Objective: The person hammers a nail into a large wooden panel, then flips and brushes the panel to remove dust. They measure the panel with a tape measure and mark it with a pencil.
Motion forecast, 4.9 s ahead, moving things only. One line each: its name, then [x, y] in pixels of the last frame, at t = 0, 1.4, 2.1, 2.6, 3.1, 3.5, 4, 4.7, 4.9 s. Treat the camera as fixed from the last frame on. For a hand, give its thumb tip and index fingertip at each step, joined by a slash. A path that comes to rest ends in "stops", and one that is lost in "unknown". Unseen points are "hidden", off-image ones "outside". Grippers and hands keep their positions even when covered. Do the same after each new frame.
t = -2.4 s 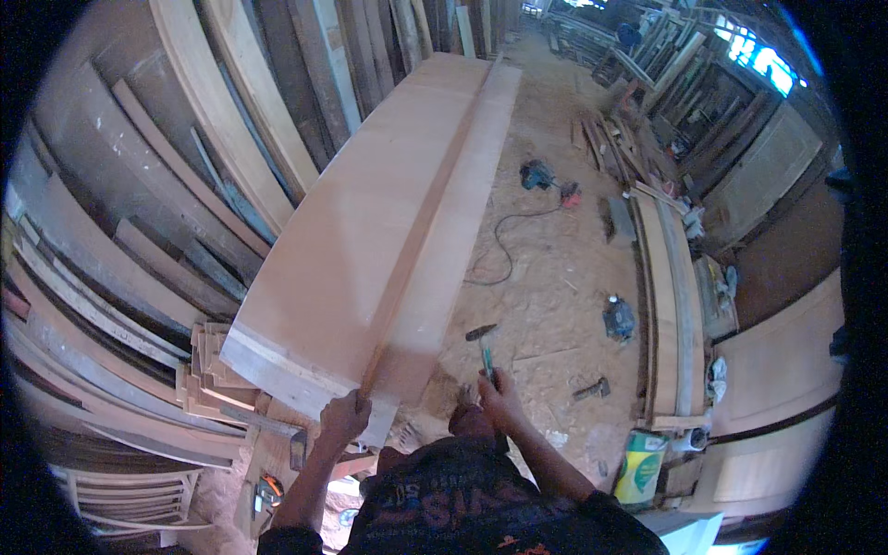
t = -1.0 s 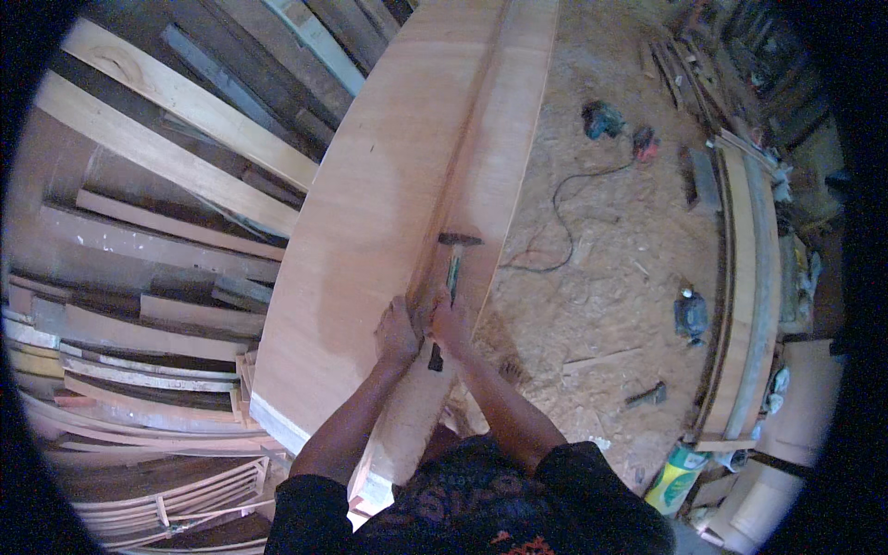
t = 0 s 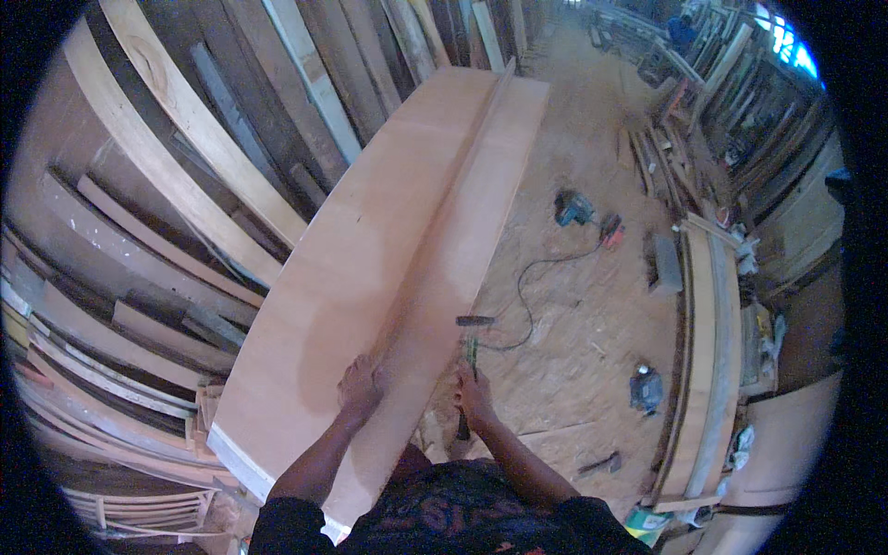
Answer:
green-handled hammer: [470, 361] [487, 269] [468, 263] [489, 243] [511, 241] [498, 196] [496, 196] [509, 187] [487, 194]
long thin wooden strip: [433, 250] [443, 239] [443, 233] [440, 232] [454, 218] [453, 205] [456, 196] stops
left hand: [379, 371]/[364, 364] [424, 283]/[407, 273] [427, 262]/[413, 264] [428, 260]/[412, 267] [424, 283]/[412, 280] [441, 231]/[431, 210] [456, 204]/[445, 199] stops
right hand: [462, 365]/[460, 380] [481, 273]/[477, 289] [472, 278]/[479, 278] [481, 258]/[488, 259] [503, 250]/[501, 267] [495, 199]/[488, 214] [484, 199]/[476, 213] [500, 188]/[492, 200] [479, 197]/[477, 211]

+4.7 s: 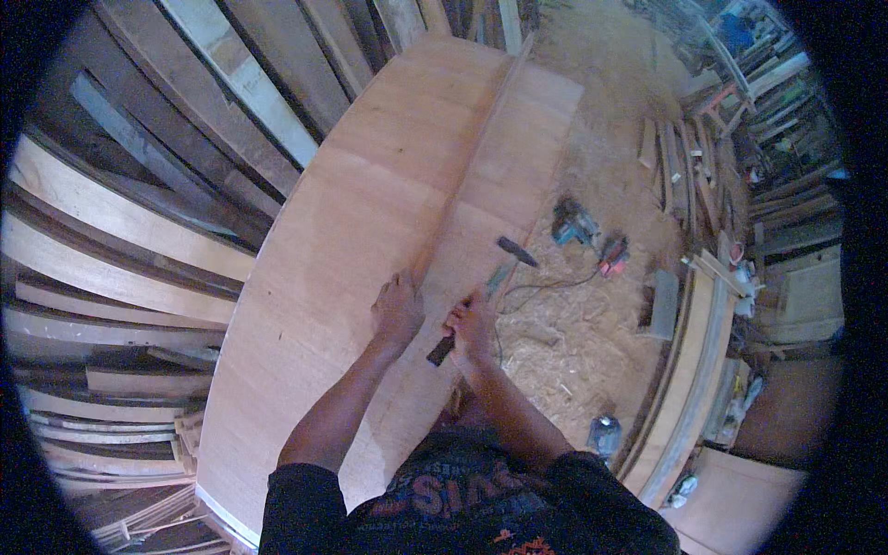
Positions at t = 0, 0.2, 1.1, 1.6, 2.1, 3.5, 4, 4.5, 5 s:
green-handled hammer: [490, 286] [459, 284] [450, 274] [523, 201] [509, 114] [525, 171] [413, 364] outside outside
long thin wooden strip: [427, 253] [425, 253] [424, 246] [421, 230] [426, 210] [428, 223] [327, 480] stops
left hand: [419, 290]/[405, 278] [416, 289]/[402, 276] [411, 283]/[400, 270] [418, 267]/[392, 240] [450, 190]/[437, 185] [455, 172]/[438, 147] [446, 348]/[436, 329] [413, 540]/[413, 532] outside
right hand: [478, 286]/[463, 303] [447, 289]/[441, 309] [440, 281]/[438, 302] [512, 208]/[502, 225] [489, 129]/[482, 144] [515, 194]/[514, 201] [450, 352]/[441, 342] [394, 483]/[390, 472] [379, 454]/[382, 441]

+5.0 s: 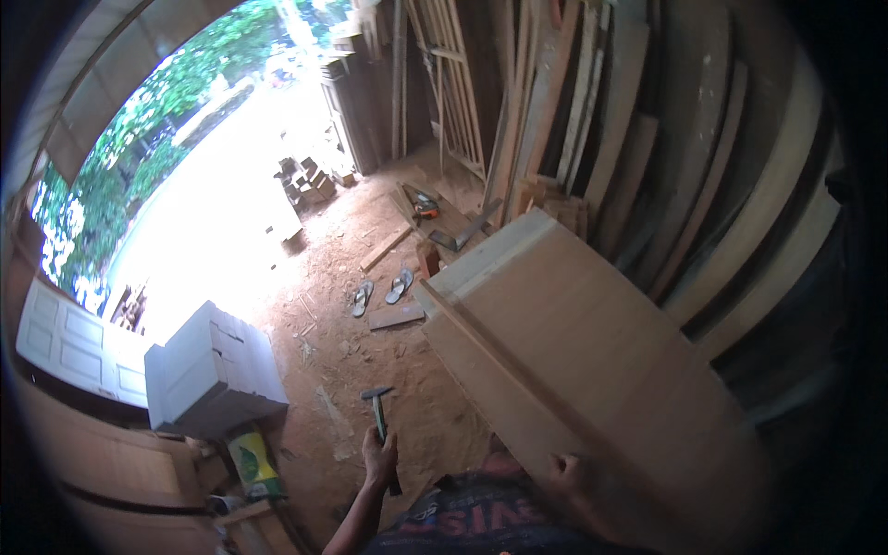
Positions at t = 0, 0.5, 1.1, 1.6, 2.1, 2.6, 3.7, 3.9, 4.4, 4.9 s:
green-handled hammer: [382, 427] [400, 257] [420, 227] stops
long thin wooden strip: [534, 384] [534, 384] [534, 384] [534, 384] [517, 414] [473, 394] [394, 175] [398, 173] [424, 185] [428, 189]
left hand: [390, 431]/[385, 428] [399, 272]/[394, 264] [426, 234]/[428, 226] [470, 314]/[491, 293] [451, 371]/[476, 359] [379, 372]/[400, 341] [382, 247]/[372, 220] [381, 254]/[375, 235] [402, 252]/[397, 241] [406, 264]/[398, 239]
right hand: [549, 458]/[557, 462] [559, 469]/[574, 465] [483, 490]/[478, 497] [549, 491]/[543, 490] [637, 513]/[637, 513] [590, 489]/[598, 485] [421, 328]/[426, 331] [428, 344]/[433, 347] [429, 306]/[434, 309] [449, 267]/[461, 248]

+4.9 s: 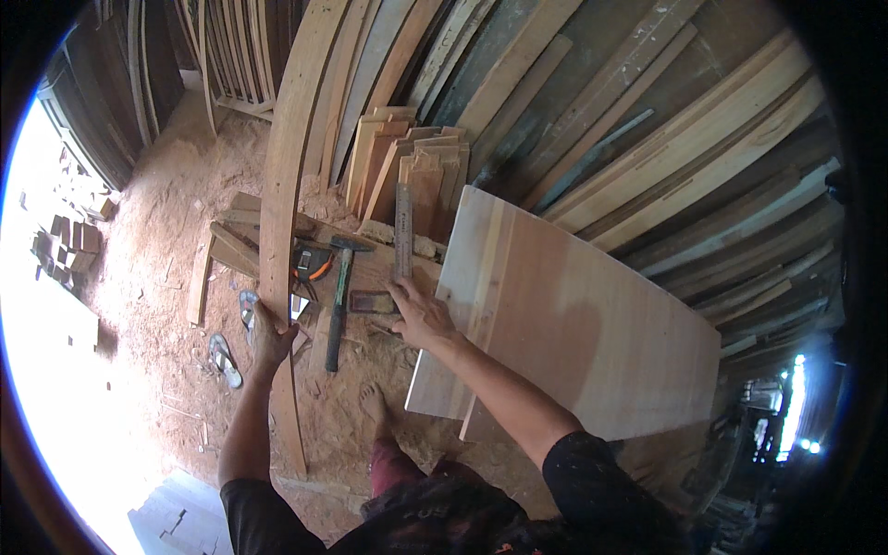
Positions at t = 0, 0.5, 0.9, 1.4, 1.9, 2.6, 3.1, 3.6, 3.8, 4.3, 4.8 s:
long thin wooden strip: [279, 208] [284, 236] [305, 260] stops
metal try square: [402, 250] [436, 347] [524, 392] [581, 421] [642, 425] [606, 432] [469, 423] [557, 402] [507, 429] [677, 423] [637, 410]
left hand: [292, 325]/[255, 297] [285, 365]/[246, 353] [352, 441]/[324, 424] [356, 446]/[336, 432] [381, 472]/[364, 460] [309, 473]/[307, 467] [339, 464]/[334, 455] [332, 451]/[327, 441] [426, 415]/[424, 396] [471, 434]/[481, 379] [456, 432]/[460, 369]
right hand: [397, 324]/[394, 286] [421, 358]/[429, 336] [522, 426]/[517, 425] [543, 458]/[549, 450] [619, 441]/[613, 436] [578, 445]/[567, 441] [476, 445]/[469, 443] [539, 436]/[533, 432] [515, 437]/[505, 428] [655, 440]/[653, 437] [617, 437]/[610, 434]

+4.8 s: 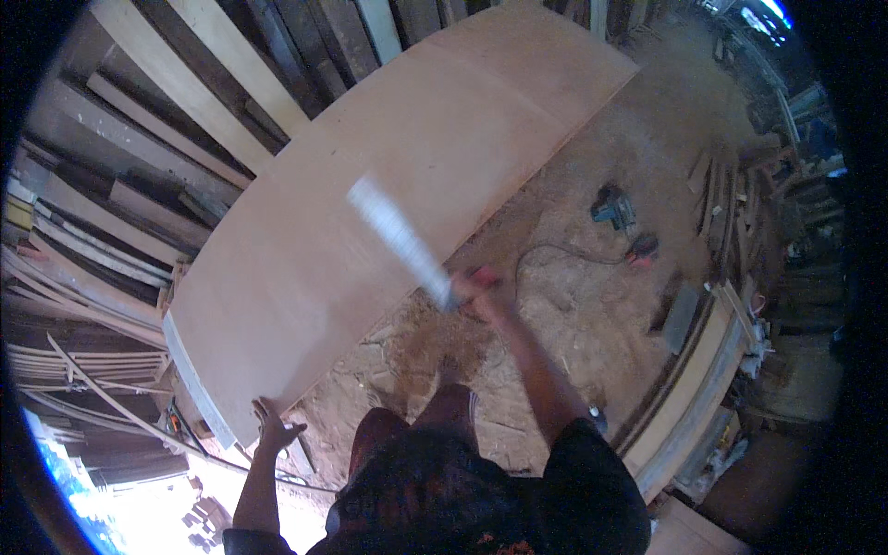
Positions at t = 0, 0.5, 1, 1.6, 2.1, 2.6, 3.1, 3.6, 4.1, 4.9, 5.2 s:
metal try square: [409, 250] [361, 367] [364, 312] [380, 295] [449, 222] [560, 114] [572, 109] [580, 115] [559, 132] [531, 143] [624, 90]
left hand: [307, 430]/[257, 397] [307, 429]/[258, 395] [309, 431]/[261, 397] [289, 434]/[273, 421] [338, 357]/[314, 336] [366, 372]/[308, 345] [360, 377]/[302, 349] [360, 369]/[298, 345] [367, 369]/[307, 341] [368, 341]/[324, 319] [469, 257]/[428, 221]
right hand: [457, 287]/[456, 287] [419, 348]/[421, 344] [413, 332]/[412, 335] [417, 321]/[417, 322] [481, 244]/[475, 244] [575, 155]/[578, 151] [585, 147]/[578, 154] [589, 149]/[582, 156] [568, 170]/[562, 171] [561, 157]/[560, 166] [642, 104]/[640, 108]

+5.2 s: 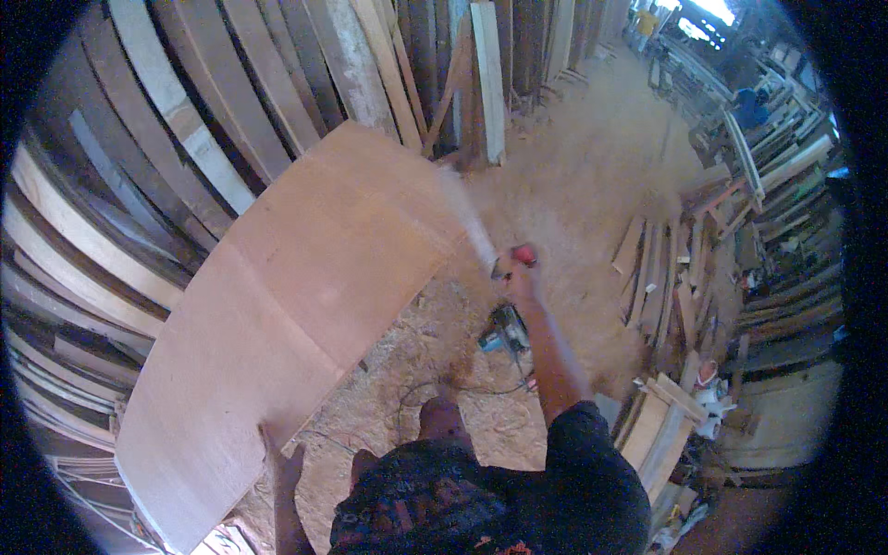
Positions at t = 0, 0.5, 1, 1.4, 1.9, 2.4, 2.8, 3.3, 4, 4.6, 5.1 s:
metal try square: [475, 233] [410, 291] [403, 299] [530, 220] [420, 310] [452, 281] [504, 280] [423, 274] [376, 345] [448, 335] [399, 292]
right hand: [499, 251]/[500, 251] [460, 312]/[460, 310] [445, 310]/[447, 309] [527, 219]/[525, 224] [414, 306]/[422, 304] [439, 283]/[445, 285] [518, 315]/[516, 316] [452, 305]/[452, 310] [415, 353]/[414, 356] [478, 282]/[476, 280] [419, 301]/[425, 296]

